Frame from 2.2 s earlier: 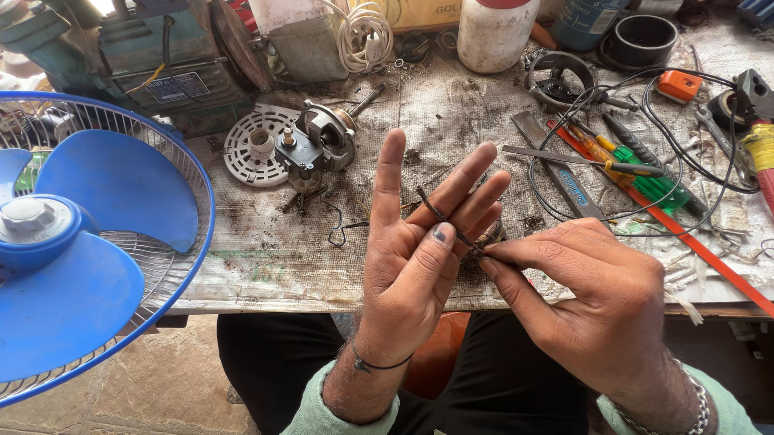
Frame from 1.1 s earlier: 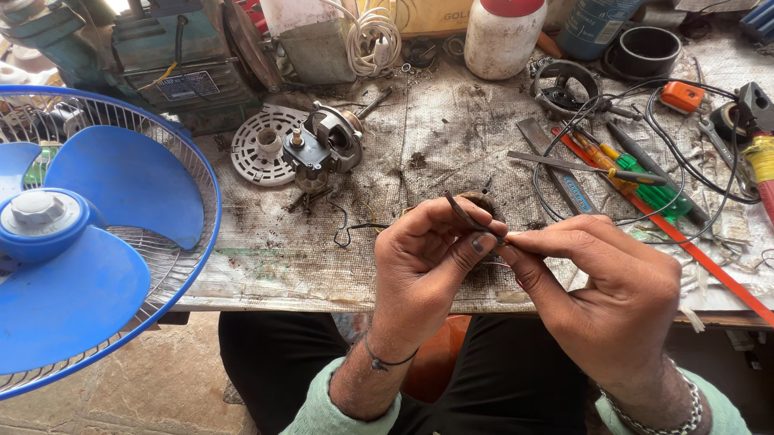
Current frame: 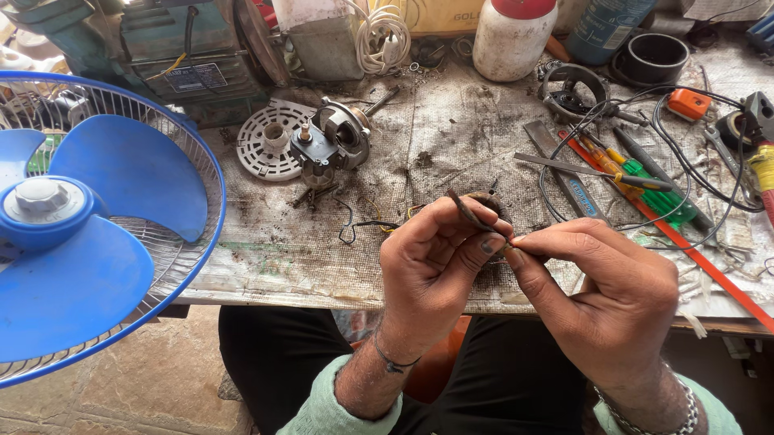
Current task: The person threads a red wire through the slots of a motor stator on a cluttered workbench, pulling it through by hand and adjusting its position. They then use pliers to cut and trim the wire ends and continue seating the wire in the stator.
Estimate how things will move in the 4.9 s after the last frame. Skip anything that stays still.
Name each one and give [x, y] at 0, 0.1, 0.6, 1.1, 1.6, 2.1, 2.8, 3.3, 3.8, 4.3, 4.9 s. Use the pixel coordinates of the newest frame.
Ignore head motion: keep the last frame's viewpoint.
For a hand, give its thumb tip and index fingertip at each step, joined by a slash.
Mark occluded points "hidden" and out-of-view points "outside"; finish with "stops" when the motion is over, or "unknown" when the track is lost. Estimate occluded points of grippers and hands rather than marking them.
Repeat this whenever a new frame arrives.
thin red wire: [534, 262] [538, 264] [552, 271] [561, 271] [513, 247] [553, 260] [554, 275] [584, 263] hidden hidden hidden
short black insulating sleeve: [473, 219] [481, 219] [483, 229] [488, 225] [477, 214] [483, 216] [510, 233] [559, 238] [617, 226] [677, 213] [686, 210]
left hand: [491, 238]/[488, 213] [495, 241]/[496, 210] [460, 226]/[476, 210] [495, 235]/[493, 208] [487, 231]/[480, 194] [498, 232]/[492, 198] [524, 246]/[518, 217] [572, 248]/[566, 228] [629, 234]/[625, 218] [694, 224]/[684, 203] [702, 221]/[692, 202]
right hand: [510, 252]/[519, 236] [516, 258]/[524, 241] [511, 262]/[521, 244] [519, 261]/[528, 241] [519, 259]/[528, 245] [521, 263]/[534, 237] [524, 274]/[536, 249] [571, 263]/[589, 253] [647, 245]/[653, 239] [705, 231]/[721, 223] [718, 236]/[735, 227]

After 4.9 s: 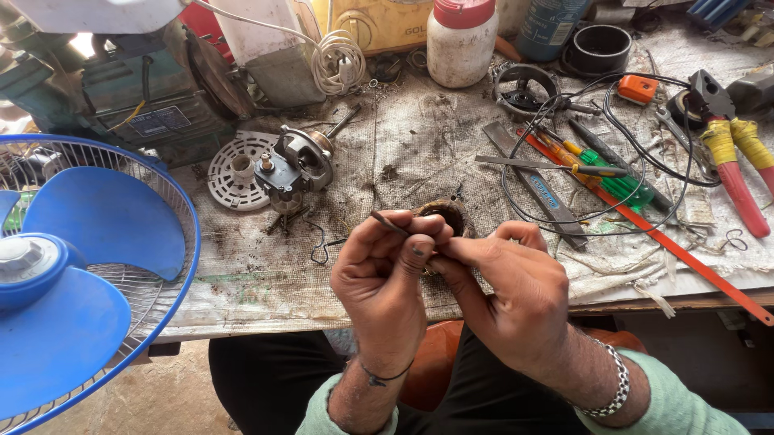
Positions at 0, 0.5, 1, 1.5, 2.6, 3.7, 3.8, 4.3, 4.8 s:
thin red wire: hidden hidden hidden [350, 219] [312, 209] [279, 222] [278, 222] [296, 193] [297, 181]
short black insulating sleeve: [398, 228] [401, 230] [387, 231] [376, 232] [347, 235] [315, 248] [312, 248] [332, 230] [332, 219]
left hand: [419, 240]/[406, 216] [419, 242]/[411, 218] [407, 242]/[397, 220] [394, 241]/[385, 220] [376, 254]/[367, 227] [347, 262]/[333, 236] [343, 261]/[328, 234] [367, 253]/[345, 209] [365, 237]/[343, 201]
right hand: [437, 260]/[444, 246] [443, 260]/[448, 251] [430, 260]/[434, 246] [416, 261]/[422, 249] [396, 283]/[406, 258] [378, 301]/[379, 284] [376, 305]/[376, 285] [380, 272]/[381, 253] [380, 280]/[387, 261]

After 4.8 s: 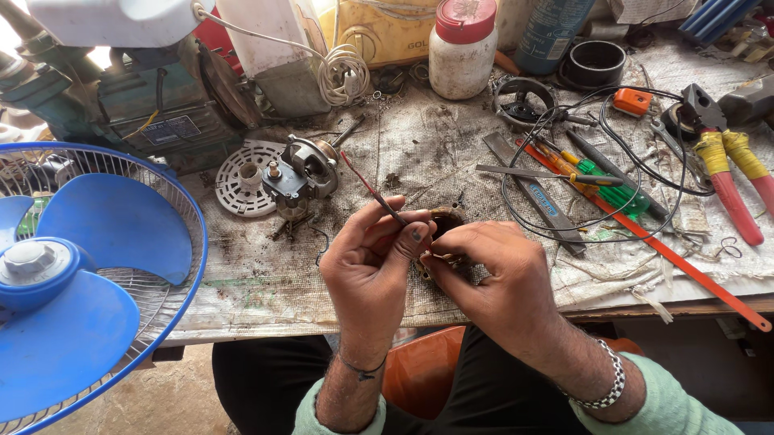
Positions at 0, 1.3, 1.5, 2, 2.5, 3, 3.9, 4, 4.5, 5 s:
thin red wire: [365, 184] [390, 194] [379, 196] [503, 245] [521, 249] [526, 211] [534, 201] [536, 212] [543, 193] [524, 187]
short black insulating sleeve: [393, 214] [415, 227] [403, 226] [493, 275] [494, 272] [490, 255] [479, 241] stops
left hand: [418, 229]/[401, 200] [430, 239]/[419, 216] [424, 240]/[413, 218] [495, 291]/[499, 264] [492, 286]/[485, 268] [455, 252]/[473, 220] [466, 256]/[470, 247] [467, 255]/[472, 246] [468, 254]/[473, 245] [464, 260]/[467, 253]
right hand: [428, 264]/[436, 248] [436, 270]/[444, 267] [429, 280]/[430, 262] [501, 270]/[500, 253] [527, 254]/[525, 242] [532, 201]/[535, 200] [531, 199]/[536, 181] [512, 226]/[507, 196] [499, 213]/[499, 205] [502, 217]/[506, 211]

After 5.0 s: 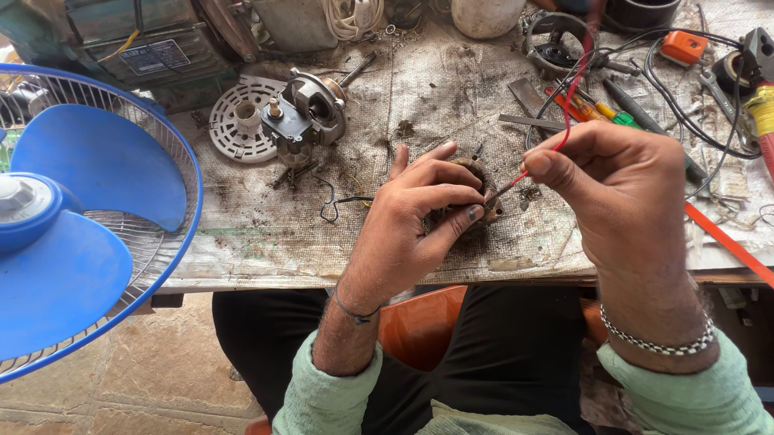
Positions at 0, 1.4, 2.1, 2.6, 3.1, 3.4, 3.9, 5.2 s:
thin red wire: [567, 123] [433, 254] [532, 292] [586, 204] [575, 233] [562, 269] [590, 310] [571, 260]
short black insulating sleeve: [499, 193] [452, 211] [476, 219] [491, 224] [490, 235] [493, 253] [490, 259] hidden
left hand: [478, 215]/[483, 206] [448, 205]/[443, 198] [497, 248]/[487, 225] [458, 247]/[455, 175] [477, 252]/[479, 220] [481, 248]/[479, 237] [475, 241]/[471, 241] [478, 241]/[468, 232]
right hand: [534, 162]/[538, 155] [463, 230]/[459, 211] [481, 249]/[475, 220] [522, 233]/[522, 210] [510, 256]/[520, 241] [512, 312]/[520, 278] [527, 329]/[535, 316] [500, 279]/[494, 247]

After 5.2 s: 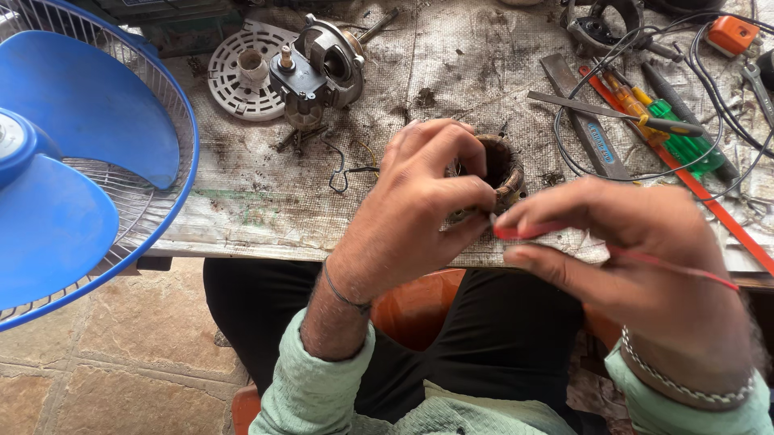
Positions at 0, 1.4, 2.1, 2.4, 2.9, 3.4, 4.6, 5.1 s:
thin red wire: [607, 248] [419, 217] [458, 242] [456, 247] [450, 230] [404, 193] [411, 134] [383, 151]
short black insulating sleeve: hidden [466, 185] [481, 192] [481, 194] [484, 192] [467, 176] stops
left hand: [494, 221]/[485, 210] [441, 180]/[443, 153] [467, 194]/[461, 173] [464, 193]/[458, 171] [446, 197]/[454, 182] [434, 229]/[435, 196] [452, 140]/[453, 118] [444, 128]/[446, 122]
right hand: [521, 263]/[519, 227] [477, 208]/[483, 189] [490, 210]/[495, 188] [487, 210]/[495, 190] [485, 211]/[494, 188] [480, 208]/[490, 188] [501, 217]/[505, 182] [494, 217]/[494, 193]

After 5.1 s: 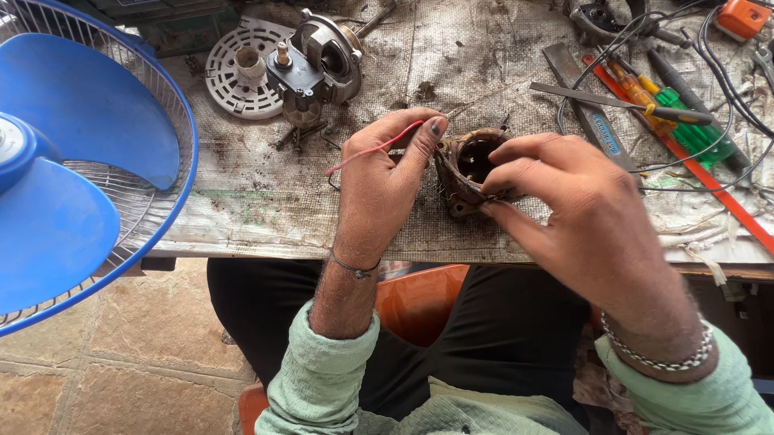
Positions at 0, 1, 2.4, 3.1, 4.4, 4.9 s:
round motor stator with windings: [481, 169] [487, 159] [495, 156] [496, 158] [506, 150] [507, 152]
thin red wire: [380, 147] [396, 186] [409, 186] [438, 209] hidden hidden
left hand: [441, 123]/[443, 117] [461, 169]/[442, 129] [458, 178]/[461, 138] [441, 191]/[453, 125] [480, 220]/[511, 164] [543, 202]/[546, 187]
right hand: [493, 212]/[492, 188] [524, 177]/[540, 116] [515, 201]/[508, 155] [523, 192]/[535, 114] [550, 213]/[553, 185] [563, 198]/[574, 182]

